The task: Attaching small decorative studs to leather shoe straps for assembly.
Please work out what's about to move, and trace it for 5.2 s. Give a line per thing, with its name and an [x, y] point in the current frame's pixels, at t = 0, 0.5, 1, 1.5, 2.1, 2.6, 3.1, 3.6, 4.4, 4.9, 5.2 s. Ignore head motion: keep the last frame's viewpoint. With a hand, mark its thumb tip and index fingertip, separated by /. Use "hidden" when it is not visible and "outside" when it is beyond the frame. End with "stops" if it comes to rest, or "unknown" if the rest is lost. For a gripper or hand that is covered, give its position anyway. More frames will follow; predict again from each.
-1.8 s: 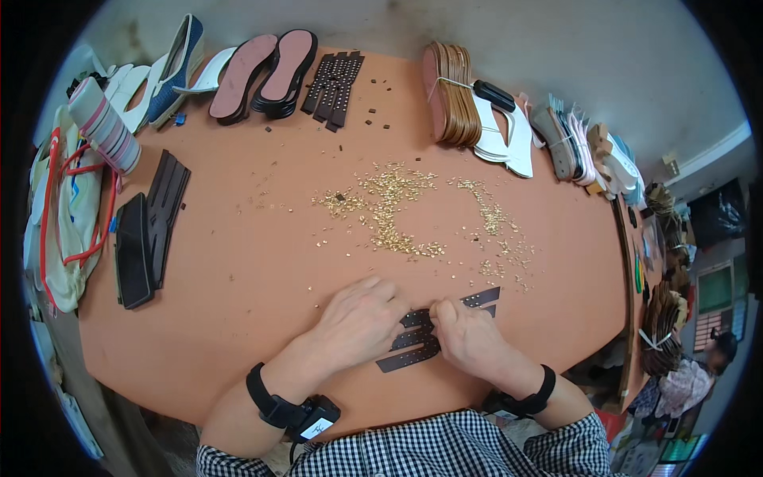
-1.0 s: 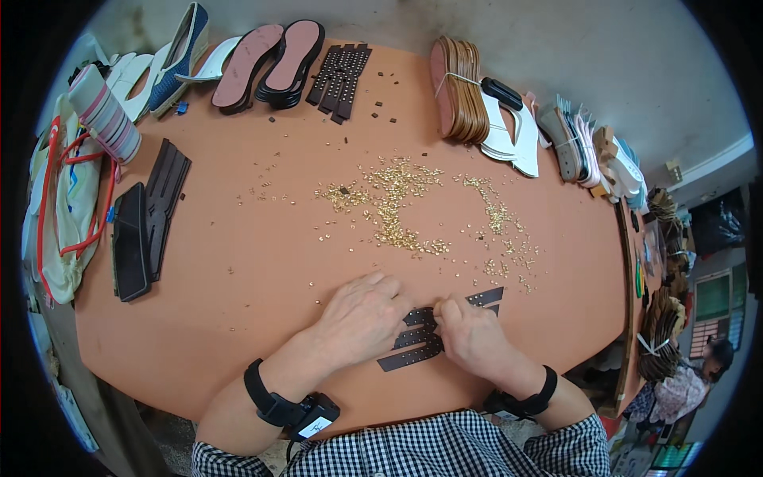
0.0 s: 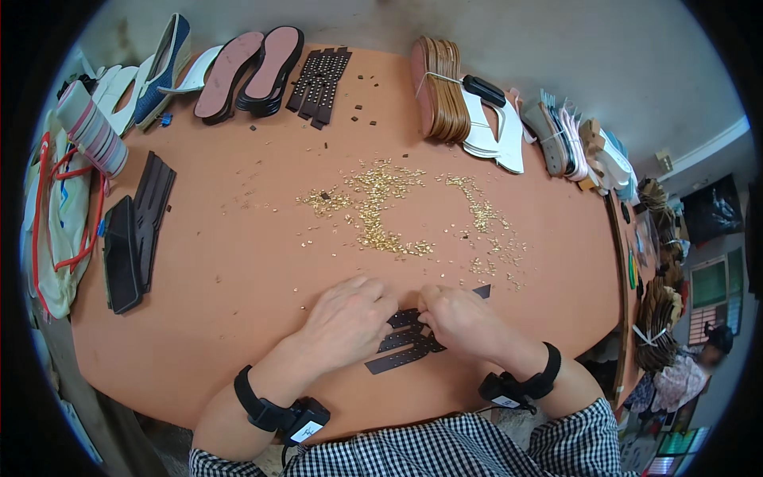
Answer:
right hand: [425, 315]/[430, 309] [426, 318]/[432, 310] [425, 314]/[426, 311] [423, 316]/[428, 310] [417, 321]/[423, 308] [421, 324]/[431, 310] [421, 317]/[426, 310] [465, 301]/[463, 290] [429, 254]/[435, 247] [434, 245]/[433, 242] [448, 246]/[446, 240]

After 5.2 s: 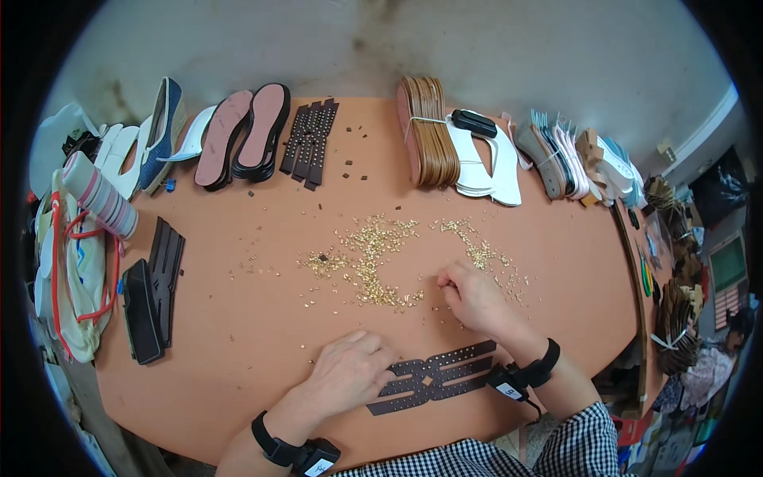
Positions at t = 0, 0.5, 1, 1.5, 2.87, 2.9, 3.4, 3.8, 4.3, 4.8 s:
right hand: [449, 289]/[447, 283] [432, 280]/[430, 276] [427, 279]/[428, 274] [426, 273]/[429, 269] [447, 373]/[450, 365] [447, 373]/[450, 365] [448, 375]/[448, 366] [445, 368]/[445, 357] [436, 352]/[437, 342] [425, 291]/[422, 286]

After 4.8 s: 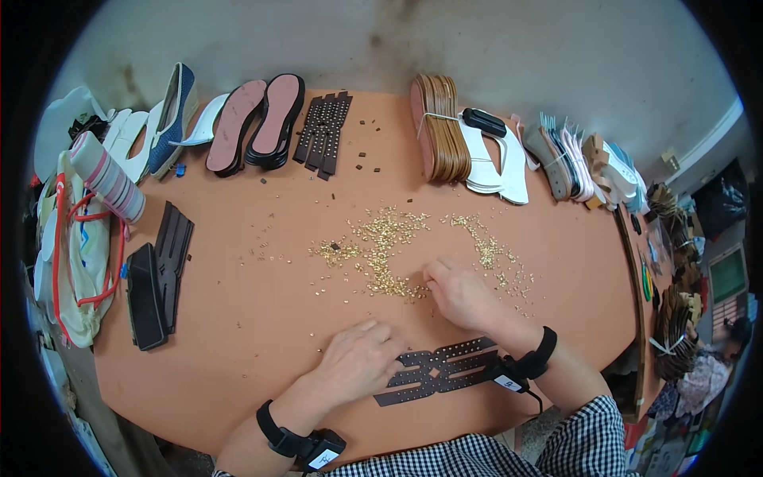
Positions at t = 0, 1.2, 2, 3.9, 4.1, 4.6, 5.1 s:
right hand: [433, 284]/[430, 279] [435, 291]/[431, 282] [439, 360]/[442, 350] [437, 355]/[440, 347] [437, 354]/[438, 347] [445, 352]/[439, 346] [438, 361]/[440, 347]

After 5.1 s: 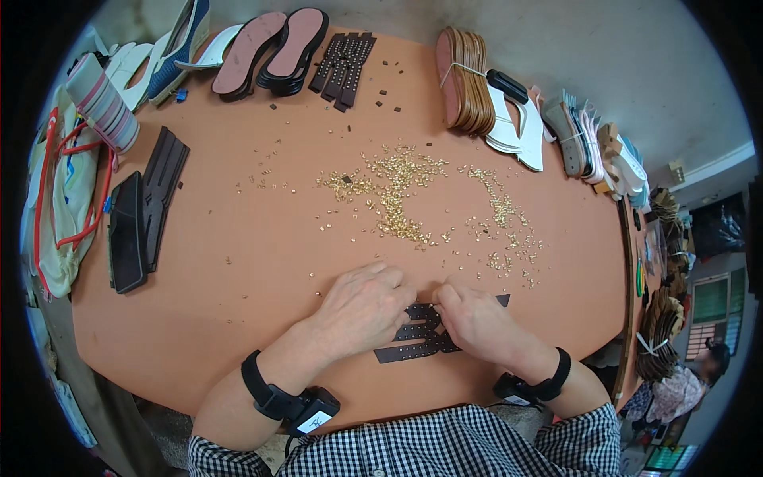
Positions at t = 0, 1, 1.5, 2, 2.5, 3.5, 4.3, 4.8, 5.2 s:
right hand: [441, 319]/[445, 304] [447, 292]/[446, 284] [439, 293]/[438, 284] [443, 281]/[442, 274] [441, 255]/[442, 250] [437, 304]/[437, 291] [441, 321]/[445, 304] [438, 314]/[443, 302] [433, 312]/[435, 303]

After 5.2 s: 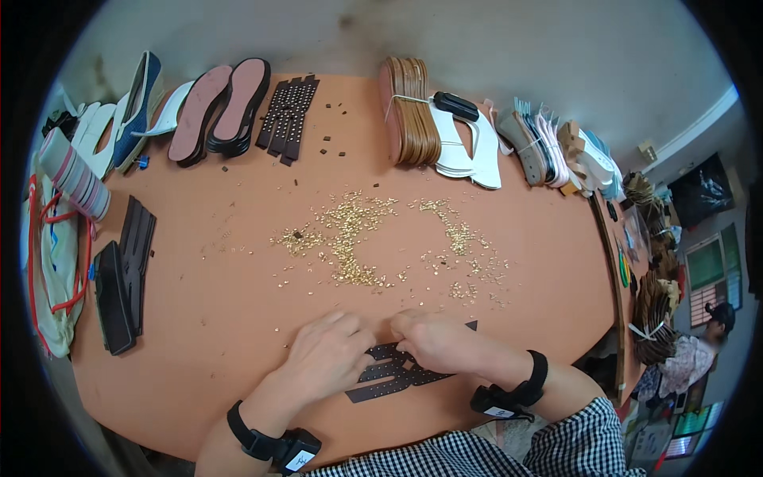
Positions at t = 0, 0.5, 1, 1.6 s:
right hand: [403, 347]/[404, 338] [417, 297]/[418, 292] [406, 283]/[408, 269] [418, 269]/[417, 264]

